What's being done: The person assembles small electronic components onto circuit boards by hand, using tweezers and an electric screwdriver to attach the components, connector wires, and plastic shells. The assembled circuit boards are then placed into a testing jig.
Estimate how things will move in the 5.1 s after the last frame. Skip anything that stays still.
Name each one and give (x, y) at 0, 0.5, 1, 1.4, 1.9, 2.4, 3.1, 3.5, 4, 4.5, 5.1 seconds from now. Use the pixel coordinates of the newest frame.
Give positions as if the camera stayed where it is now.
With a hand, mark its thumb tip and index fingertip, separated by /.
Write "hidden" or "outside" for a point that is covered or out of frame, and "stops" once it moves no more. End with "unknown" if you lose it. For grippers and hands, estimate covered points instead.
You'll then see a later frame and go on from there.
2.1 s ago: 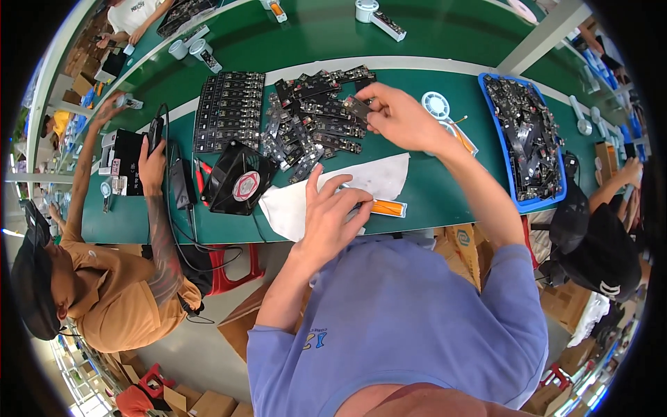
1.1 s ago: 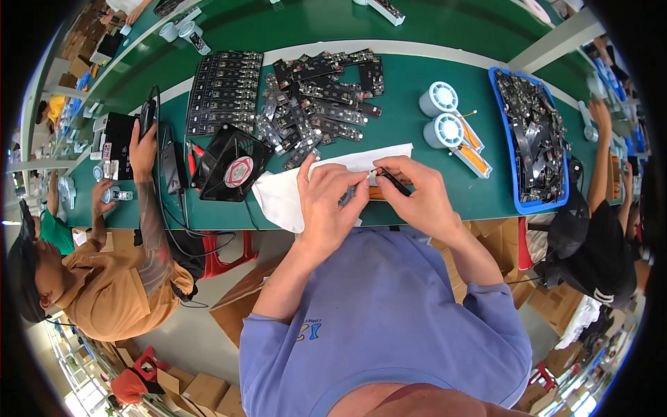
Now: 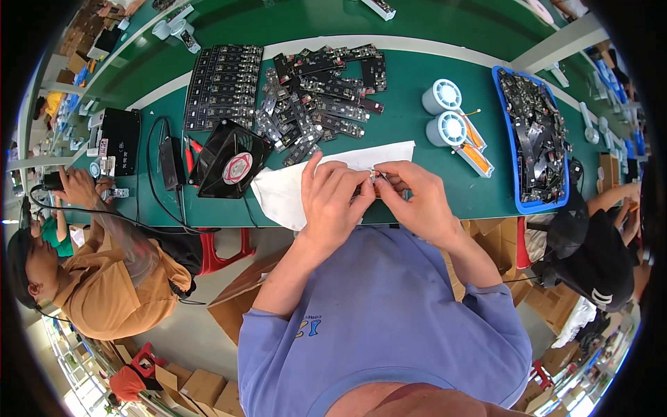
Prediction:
light blue handheld fan shell with orange battery: (376, 192) hidden hidden hidden hidden hidden hidden hidden (366, 187) stops
left hand: (367, 182)/(365, 177) (366, 182)/(365, 176) (366, 183)/(367, 175) (365, 183)/(367, 175) (366, 182)/(369, 176) (367, 182)/(371, 177) (367, 181)/(369, 176) (366, 179)/(369, 175) (355, 198)/(360, 184) (358, 202)/(363, 195) (354, 194)/(355, 183)
right hand: (379, 183)/(379, 168) (381, 187)/(378, 168) (383, 189)/(378, 168) (383, 189)/(376, 169) (380, 184)/(379, 170) (380, 182)/(381, 170) (378, 179)/(377, 166) (378, 180)/(376, 166) (383, 173)/(382, 160) (378, 169)/(377, 155) (372, 183)/(377, 173)

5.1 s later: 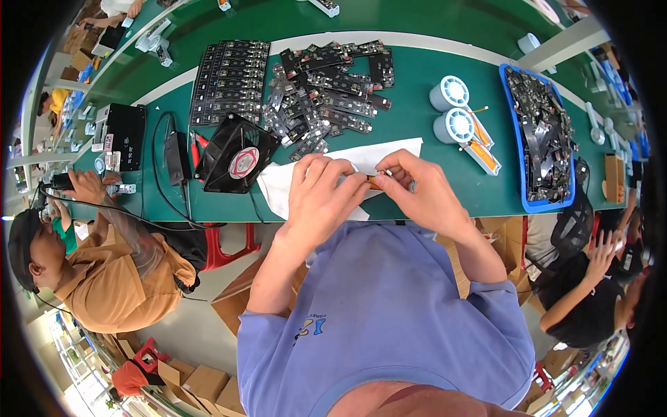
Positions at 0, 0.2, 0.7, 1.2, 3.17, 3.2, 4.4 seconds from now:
left hand: (362, 189)/(362, 178) (359, 192)/(358, 179) (362, 188)/(370, 177) (376, 188)/(376, 156) (372, 174)/(372, 170) (371, 173)/(371, 170) (370, 168)/(368, 166)
right hand: (380, 178)/(384, 168) (380, 186)/(383, 176) (379, 189)/(380, 178) (386, 178)/(385, 167) (381, 162)/(381, 153) (382, 162)/(381, 154) (388, 167)/(386, 155)

